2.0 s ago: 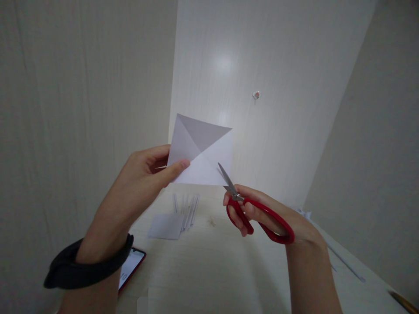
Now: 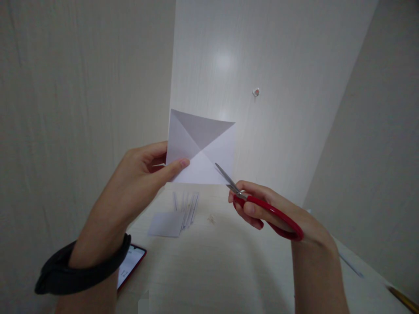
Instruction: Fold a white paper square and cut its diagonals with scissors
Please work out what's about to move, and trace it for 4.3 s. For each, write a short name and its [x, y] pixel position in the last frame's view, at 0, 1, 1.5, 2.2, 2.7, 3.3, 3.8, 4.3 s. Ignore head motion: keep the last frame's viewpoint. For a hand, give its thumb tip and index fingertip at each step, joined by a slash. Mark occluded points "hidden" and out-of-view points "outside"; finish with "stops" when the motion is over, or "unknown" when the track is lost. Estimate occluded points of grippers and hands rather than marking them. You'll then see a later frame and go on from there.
left hand: [195, 163]/[199, 157] [196, 166]/[197, 166] [197, 168]/[197, 168] [197, 168]/[202, 162] [197, 169]/[202, 161] [196, 168]/[203, 162] [196, 169]/[203, 164] [197, 168]/[198, 165]

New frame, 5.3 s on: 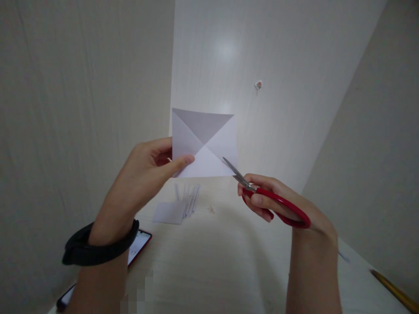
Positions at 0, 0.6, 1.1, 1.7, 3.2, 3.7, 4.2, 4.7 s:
red-handled scissors: [255, 190] [255, 186] [260, 196] [257, 199] [259, 206] [261, 207] stops
left hand: [196, 158]/[197, 157] [199, 157]/[198, 158] [197, 148]/[198, 158] [201, 148]/[201, 154] [204, 150]/[201, 158] [203, 150]/[201, 158] stops
right hand: [243, 198]/[242, 199] [245, 193]/[241, 195] [245, 199]/[243, 202] [239, 201]/[241, 205] [239, 208]/[242, 214] [240, 210]/[244, 216] stops

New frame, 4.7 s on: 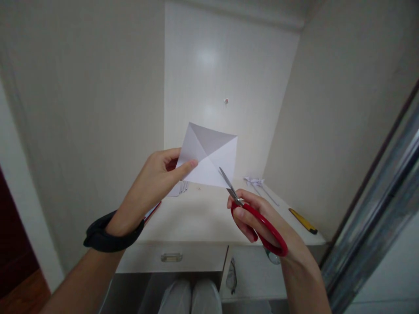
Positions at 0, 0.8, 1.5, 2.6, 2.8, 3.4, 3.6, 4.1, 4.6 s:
creased white paper square: [208, 156] [206, 158] [200, 158] stops
red-handled scissors: [244, 207] [241, 203] [234, 200] [232, 197] stops
left hand: [200, 163]/[199, 166] [202, 162]/[198, 166] [196, 163]/[191, 165] [194, 163]/[188, 163] [195, 164]/[189, 164] [196, 164]/[190, 164] [196, 163]/[189, 166] [195, 164]/[193, 164] [195, 164]/[192, 163]
right hand: [230, 208]/[231, 213] [234, 206]/[228, 212] [227, 206]/[223, 205] [227, 201]/[220, 205] [224, 200]/[218, 205] stops

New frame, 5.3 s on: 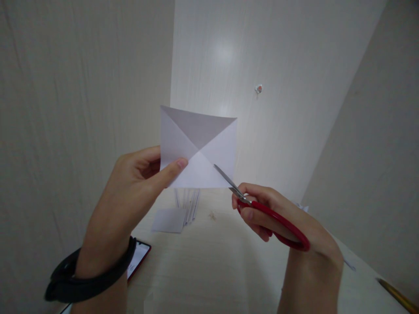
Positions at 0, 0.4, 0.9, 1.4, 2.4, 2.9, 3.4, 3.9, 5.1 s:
creased white paper square: [198, 149] [198, 147] [198, 148] [199, 149] [198, 148] [194, 143] [187, 127] [186, 133] [176, 122]
red-handled scissors: [251, 204] [250, 204] [251, 203] [251, 204] [247, 204] [243, 206] [237, 198] [229, 206] [236, 210]
left hand: [191, 161]/[189, 163] [190, 159]/[188, 162] [191, 160]/[190, 164] [192, 161]/[190, 164] [190, 160]/[189, 162] [183, 148]/[180, 140] [191, 164]/[174, 147] [181, 163]/[171, 146] [172, 144]/[161, 143]
right hand: [232, 215]/[237, 215] [230, 213]/[238, 214] [231, 213]/[238, 214] [231, 213]/[240, 215] [243, 211]/[232, 210] [233, 216]/[227, 207] [224, 209]/[220, 198] [218, 216]/[212, 208] [220, 235]/[213, 216]

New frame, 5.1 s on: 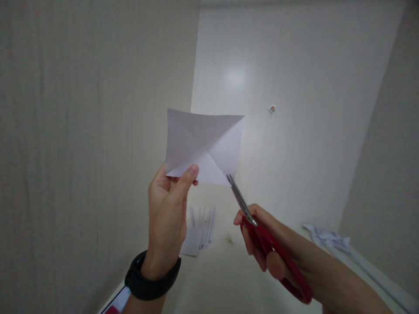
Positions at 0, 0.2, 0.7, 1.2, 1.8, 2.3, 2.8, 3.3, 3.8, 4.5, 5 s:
creased white paper square: [204, 148] [202, 150] [204, 153] [203, 152] [207, 153] [218, 159] [214, 155] [213, 154] [208, 156] [208, 150] [206, 152]
red-handled scissors: [257, 229] [267, 232] [255, 222] [255, 224] [258, 224] [256, 220] [256, 221] [257, 221] [248, 218] [251, 216] [243, 217]
left hand: [201, 165]/[191, 164] [200, 166]/[190, 164] [197, 166]/[187, 158] [197, 167]/[188, 160] [200, 168]/[189, 163] [207, 173]/[195, 161] [208, 167]/[204, 167] [226, 175]/[224, 189] [222, 175]/[218, 185] [223, 176]/[219, 192] [218, 176]/[212, 193]
right hand: [242, 252]/[234, 234] [249, 238]/[241, 229] [235, 232]/[235, 223] [238, 239]/[234, 226] [243, 242]/[236, 224] [243, 228]/[234, 220] [236, 230]/[231, 219] [235, 230]/[232, 218] [232, 209]/[224, 221] [238, 203]/[227, 220] [222, 220]/[221, 224]

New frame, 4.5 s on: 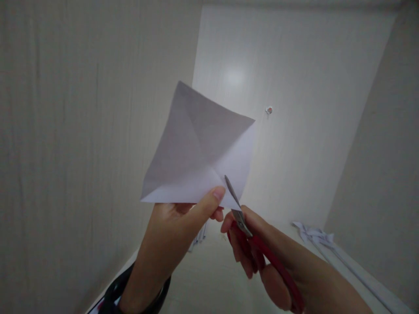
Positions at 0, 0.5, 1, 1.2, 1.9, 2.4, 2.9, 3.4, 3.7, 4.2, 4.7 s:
creased white paper square: [202, 153] [199, 154] [198, 149] [200, 147] [196, 152] [197, 143] [197, 152] stops
red-handled scissors: [252, 237] [243, 238] [242, 232] [240, 230] [245, 236] [242, 229] [243, 233] [248, 239] [253, 241] [252, 237] [251, 234]
left hand: [220, 186]/[214, 206] [213, 186]/[205, 207] [209, 184]/[202, 208] [209, 184]/[203, 205] [213, 184]/[207, 210] [212, 182]/[210, 204] [207, 188]/[199, 214] [211, 190]/[201, 218] [213, 189]/[210, 215] [211, 188]/[210, 212] [211, 186]/[204, 216]
right hand: [238, 222]/[222, 237] [218, 247]/[215, 244] [229, 223]/[218, 240] [229, 230]/[215, 236] [234, 236]/[216, 241] [242, 259]/[216, 232] [225, 248]/[216, 245] [222, 249]/[218, 253] [229, 253]/[220, 256] [227, 247]/[218, 250] [229, 241]/[222, 250]

